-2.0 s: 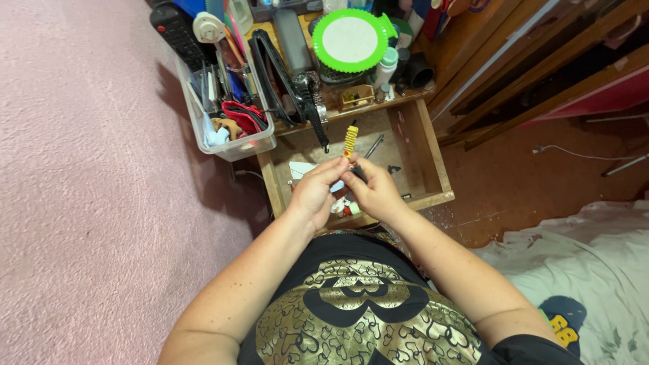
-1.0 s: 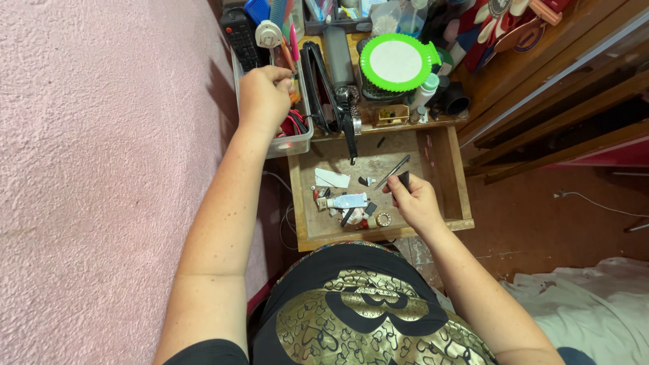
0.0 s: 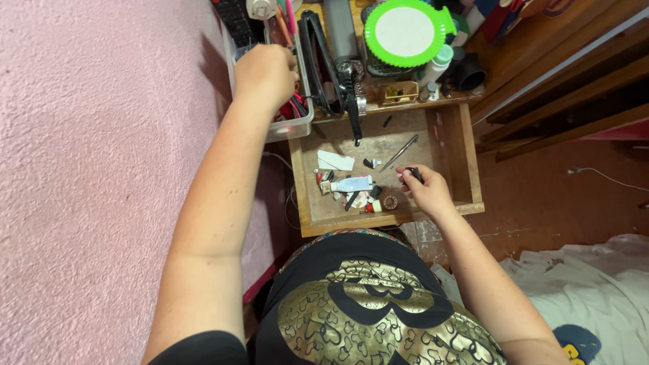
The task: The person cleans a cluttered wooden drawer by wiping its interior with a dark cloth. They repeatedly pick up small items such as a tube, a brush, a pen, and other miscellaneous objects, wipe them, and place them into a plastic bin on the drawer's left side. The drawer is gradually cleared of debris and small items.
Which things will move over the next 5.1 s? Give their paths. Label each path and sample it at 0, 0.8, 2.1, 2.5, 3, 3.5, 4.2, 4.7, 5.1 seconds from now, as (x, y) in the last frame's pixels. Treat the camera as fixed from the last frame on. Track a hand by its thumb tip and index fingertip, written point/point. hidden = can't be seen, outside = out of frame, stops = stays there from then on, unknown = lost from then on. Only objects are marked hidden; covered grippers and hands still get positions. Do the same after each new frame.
small dark cloth: (416, 175) (410, 168) (445, 184) (453, 187) (432, 168) (401, 177) (396, 151) (393, 151) (390, 148)
gray pen: (400, 153) (400, 153) (400, 153) (415, 148) (416, 176) (392, 164) (362, 138) (307, 98) (337, 122)
left hand: (292, 75)/(292, 65) (285, 111)/(285, 101) (373, 182)/(371, 163) (399, 157)/(400, 153) (415, 181)/(417, 175) (392, 160)/(394, 156) (345, 129)/(346, 114) (253, 75)/(259, 69) (305, 95)/(307, 92)
right hand: (405, 173)/(399, 171) (399, 166)/(392, 165) (438, 181)/(439, 175) (447, 177)/(438, 174) (456, 152)/(422, 150) (388, 172)/(381, 168) (384, 146)/(377, 165) (379, 148)/(371, 156) (370, 148)/(362, 144)

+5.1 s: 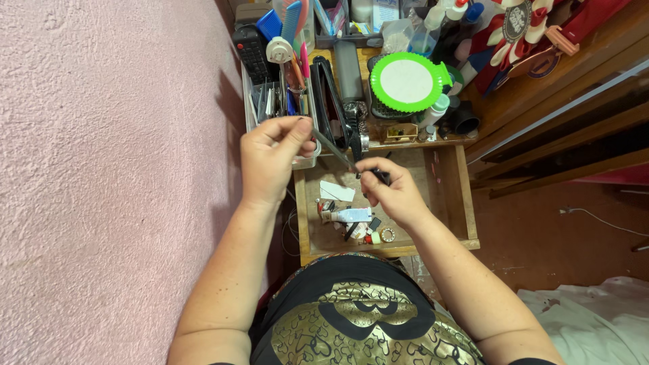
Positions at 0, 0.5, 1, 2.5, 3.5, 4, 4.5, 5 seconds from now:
small dark cloth: (382, 176) (382, 182) (402, 199) (412, 221) stops
gray pen: (333, 149) (334, 152) (287, 30) hidden hidden hidden hidden hidden
left hand: (306, 124)/(308, 121) (319, 134)/(321, 119) (300, 30)/(294, 17) (390, 245)/(395, 238) (389, 243)/(392, 239) (391, 241)/(392, 237) (396, 239)/(397, 234) (398, 242)/(400, 235)
right hand: (363, 175)/(357, 171) (361, 181)/(353, 181) (384, 197)/(379, 192) (408, 220)/(408, 213) (410, 220)/(409, 216) stops

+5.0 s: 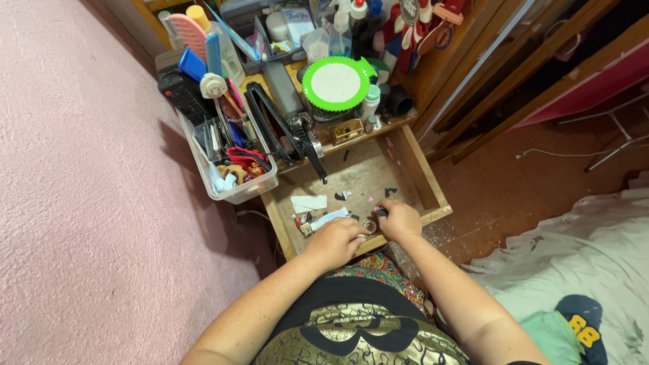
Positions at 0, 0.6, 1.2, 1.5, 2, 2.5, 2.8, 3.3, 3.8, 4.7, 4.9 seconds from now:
small dark cloth: (381, 212) (379, 211) (377, 213) (387, 204) (360, 186) (321, 182) (345, 201) (362, 200) (386, 181) (376, 157) (369, 138)
thin small hair clip: hidden hidden hidden hidden hidden hidden (330, 200) (354, 191) (363, 185) (349, 163) (342, 138)
left hand: (362, 240)/(364, 232) (345, 258)/(342, 248) (341, 260)/(339, 251) (341, 260)/(338, 248) (336, 257)/(332, 242) (316, 226)/(313, 218) (328, 203)/(329, 197) (351, 210)/(358, 194) (353, 204)/(362, 192) (340, 179)/(336, 161) (329, 160)/(314, 139)
right hand: (377, 209)/(378, 208) (375, 208)/(376, 206) (372, 209)/(373, 209) (389, 204)/(383, 192) (362, 186)/(357, 171) (313, 189)/(322, 184) (335, 208)/(338, 203) (350, 197)/(338, 177) (391, 155)/(359, 166) (358, 158)/(357, 155) (354, 137)/(354, 132)

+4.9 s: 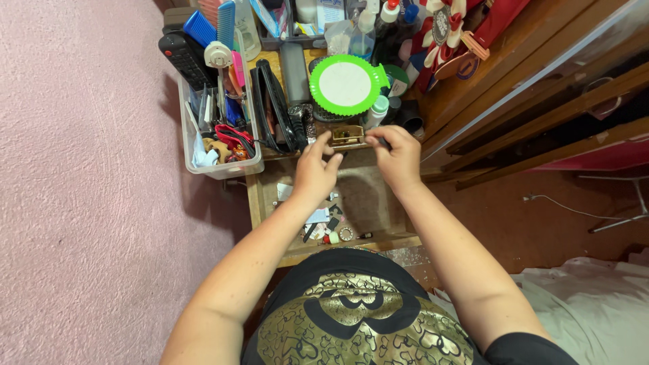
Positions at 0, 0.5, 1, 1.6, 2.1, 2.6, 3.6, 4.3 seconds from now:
small dark cloth: (384, 143) (364, 137) (368, 144) (379, 181) (365, 200) (377, 195) (360, 213) (347, 218)
round orange piece with patterned face: (346, 234) (346, 234) (346, 234) (346, 234) (346, 234) (346, 234) (346, 234) (311, 226)
pale blue squeezed tube: (317, 216) (317, 216) (317, 216) (317, 216) (317, 216) (317, 216) (308, 215) (287, 208)
left hand: (339, 159)/(328, 135) (342, 145)/(334, 137) (339, 142)/(332, 142) (339, 177)/(338, 165) unknown
right hand: (369, 140)/(370, 135) (358, 134)/(360, 128) (360, 139)/(363, 130) (366, 180)/(369, 169) (355, 205)/(355, 194) (369, 207)/(367, 186) (355, 219)/(356, 212) (343, 227)/(337, 220)

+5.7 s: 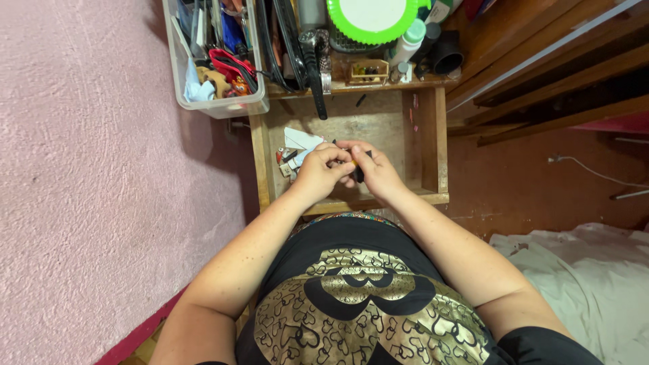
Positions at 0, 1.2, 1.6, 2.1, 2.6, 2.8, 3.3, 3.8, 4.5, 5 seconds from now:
small dark cloth: (360, 169) (356, 145) (343, 143) (360, 150) (361, 200) (388, 204) (506, 211) (480, 180) hidden hidden
round orange piece with patterned face: (352, 163) (264, 78) (246, 25) (256, 30) (268, 47) stops
wooden drawer: (350, 152) (350, 152) (350, 152) (350, 152) (350, 152) (350, 152) (366, 163) stops
left hand: (352, 167)/(351, 164) (264, 93)/(251, 83) (242, 30)/(230, 21) (244, 28)/(241, 26) (324, 176)/(324, 168) (330, 206)/(330, 194) (353, 243)/(356, 219) (368, 226)/(374, 215) (332, 174)/(322, 150) (321, 127)/(312, 130)
right hand: (357, 145)/(341, 146) (352, 140)/(346, 135) (343, 138)/(337, 133) (353, 146)/(349, 141) (348, 193)/(350, 187) (373, 193)/(375, 185) (475, 191)/(469, 185) (437, 167)/(440, 146) (403, 109)/(404, 101) (410, 114)/(412, 99)

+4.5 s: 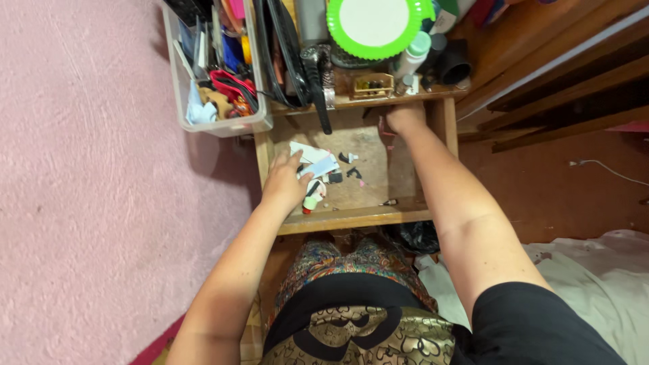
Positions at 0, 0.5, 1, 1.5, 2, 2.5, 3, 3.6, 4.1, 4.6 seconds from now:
small dark cloth: hidden hidden hidden (336, 141) (341, 140) (345, 139) (346, 143) (344, 157) stops
silver nail clipper: hidden hidden hidden hidden hidden (315, 131) (315, 131) (318, 142) (363, 141) (347, 179)
pale blue squeezed tube: (318, 168) (318, 168) (318, 168) (312, 169) (289, 163) stops
left hand: (310, 175)/(300, 151) (305, 126)/(297, 128) (306, 128)/(302, 127) (301, 155)/(311, 144) (306, 136)/(305, 135) (302, 139)/(307, 137) (316, 145)/(328, 138) (311, 162)/(314, 157) (323, 176)/(331, 172) (343, 168)/(347, 174)
right hand: (389, 104)/(391, 96) (396, 109)/(397, 93) (346, 122)/(347, 116) (360, 152)/(333, 142) (349, 126)/(345, 117) (359, 151)/(352, 144) (357, 157)/(357, 145) (326, 148)/(326, 140) (368, 147)/(363, 136) (359, 178)/(358, 170)

